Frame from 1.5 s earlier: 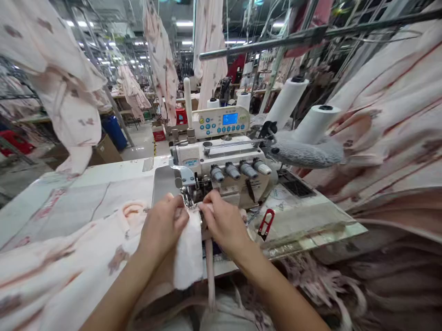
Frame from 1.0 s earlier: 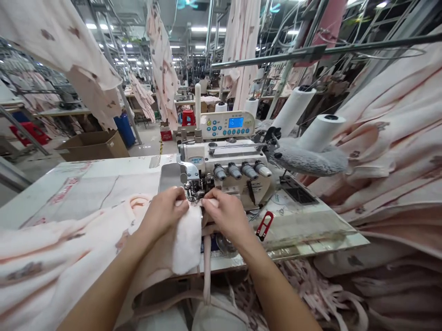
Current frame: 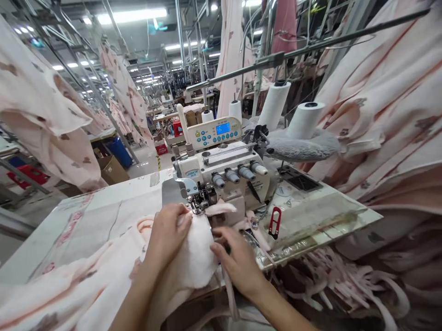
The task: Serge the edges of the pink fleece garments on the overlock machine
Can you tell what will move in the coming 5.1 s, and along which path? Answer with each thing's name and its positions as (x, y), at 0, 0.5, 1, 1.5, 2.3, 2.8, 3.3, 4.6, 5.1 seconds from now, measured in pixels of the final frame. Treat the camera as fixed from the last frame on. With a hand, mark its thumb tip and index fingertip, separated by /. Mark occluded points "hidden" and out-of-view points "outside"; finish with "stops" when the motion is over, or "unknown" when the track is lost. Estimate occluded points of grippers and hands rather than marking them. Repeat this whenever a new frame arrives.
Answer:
pink fleece garment with bear print: (114, 280) (125, 275) (123, 280) (119, 281) (101, 301) (74, 297) outside hidden hidden
left hand: (188, 214)/(189, 220) (187, 208)/(186, 215) (202, 268)/(211, 256) (200, 282)/(210, 274) (180, 196)/(177, 198) (170, 180)/(166, 182) (178, 275)/(181, 288) unknown
right hand: (210, 241)/(211, 241) (208, 232)/(215, 243) (218, 267)/(220, 276) (222, 268)/(209, 261) (214, 230)/(208, 230) (209, 252)/(202, 254) (196, 252)/(198, 265) unknown

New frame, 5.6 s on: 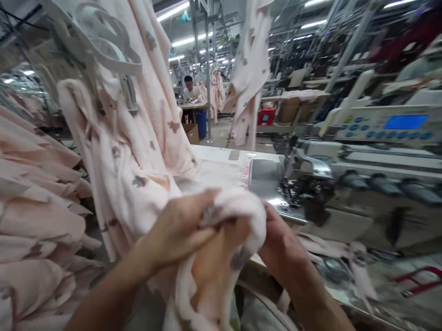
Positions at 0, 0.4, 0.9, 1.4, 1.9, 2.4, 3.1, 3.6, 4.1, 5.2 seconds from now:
pink fleece garment with bear print: (155, 207) (186, 217) (193, 198) (214, 196) (210, 192) (219, 192) (228, 192) (234, 199) (228, 196) (188, 190)
left hand: (216, 220)/(222, 195) (209, 158)/(201, 158) (291, 207)/(284, 205) (282, 194)/(279, 199) (282, 191)/(280, 196) (290, 192)/(280, 195) (290, 198)/(291, 193) (299, 244)/(320, 247) (308, 230)/(315, 229) (265, 159)/(262, 158)
right hand: (246, 249)/(232, 214) (289, 282)/(277, 272) (314, 211)/(304, 214) (314, 204)/(309, 208) (324, 200)/(316, 204) (313, 215)/(285, 232) (313, 228)/(303, 234) (312, 245)/(304, 254) (331, 255)/(317, 250) (307, 231)/(325, 216)

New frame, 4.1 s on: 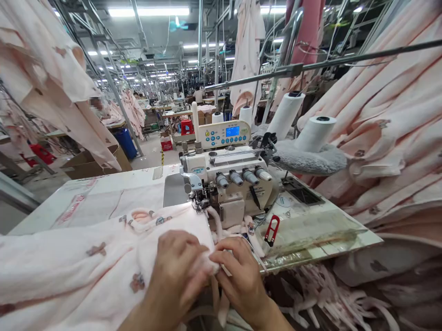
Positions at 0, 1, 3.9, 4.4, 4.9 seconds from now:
pink fleece garment with bear print: (107, 262) (88, 255) hidden hidden hidden
left hand: (199, 248)/(205, 242) (175, 176)/(173, 175) unknown
right hand: (222, 258)/(212, 261) (211, 238)/(219, 216) unknown

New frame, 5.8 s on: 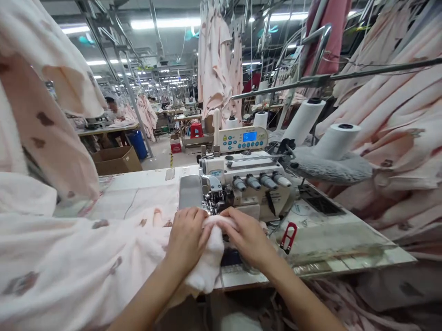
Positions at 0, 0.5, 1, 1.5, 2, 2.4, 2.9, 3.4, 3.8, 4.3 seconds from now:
pink fleece garment with bear print: (104, 267) (119, 261) (120, 252) (131, 246) (133, 245) (130, 254) (126, 258) (122, 258) (130, 253) (114, 246)
left hand: (210, 224)/(209, 222) (207, 214)/(206, 218) (205, 210)/(204, 218) (208, 210)/(205, 215) (208, 232)/(220, 221) (214, 259)/(225, 245) (213, 267)/(226, 257) (202, 211)/(202, 205) (197, 195)/(197, 195) (192, 176)/(189, 171)
right hand: (222, 221)/(221, 223) (225, 211)/(224, 214) (234, 227)/(238, 216) (225, 233)/(226, 243) (223, 237)/(222, 243) (227, 260)/(223, 259) (229, 269)/(230, 289) (239, 256)/(229, 258) (230, 234)/(223, 233) (227, 242)/(221, 241)

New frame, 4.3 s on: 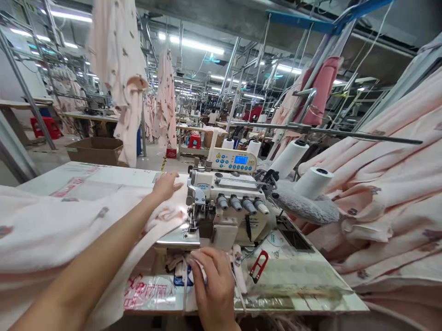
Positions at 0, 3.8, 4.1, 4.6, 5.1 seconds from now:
pink fleece garment with bear print: hidden outside outside (63, 268) (72, 265)
left hand: (180, 182)/(178, 177) outside (52, 193)/(65, 206) (133, 152)/(135, 153) (187, 230)/(184, 232)
right hand: (198, 256)/(192, 254) outside outside (202, 231)/(199, 236) (201, 233)/(198, 234)

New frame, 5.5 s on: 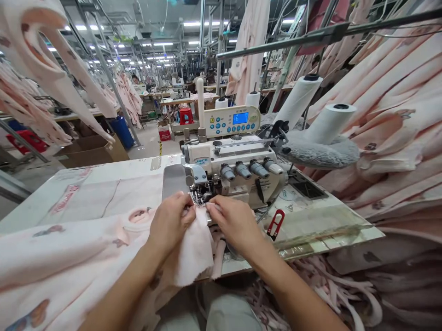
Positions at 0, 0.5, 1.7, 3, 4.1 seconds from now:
pink fleece garment with bear print: (104, 267) (107, 266) (118, 255) (94, 280) (93, 265)
left hand: (192, 206)/(191, 211) (191, 204)/(191, 209) (196, 223)/(207, 211) (196, 259)/(206, 252) (177, 176)/(176, 175)
right hand: (210, 204)/(211, 211) (214, 201)/(210, 207) (209, 225)/(210, 236) (219, 250)/(209, 239) (215, 210)/(209, 213)

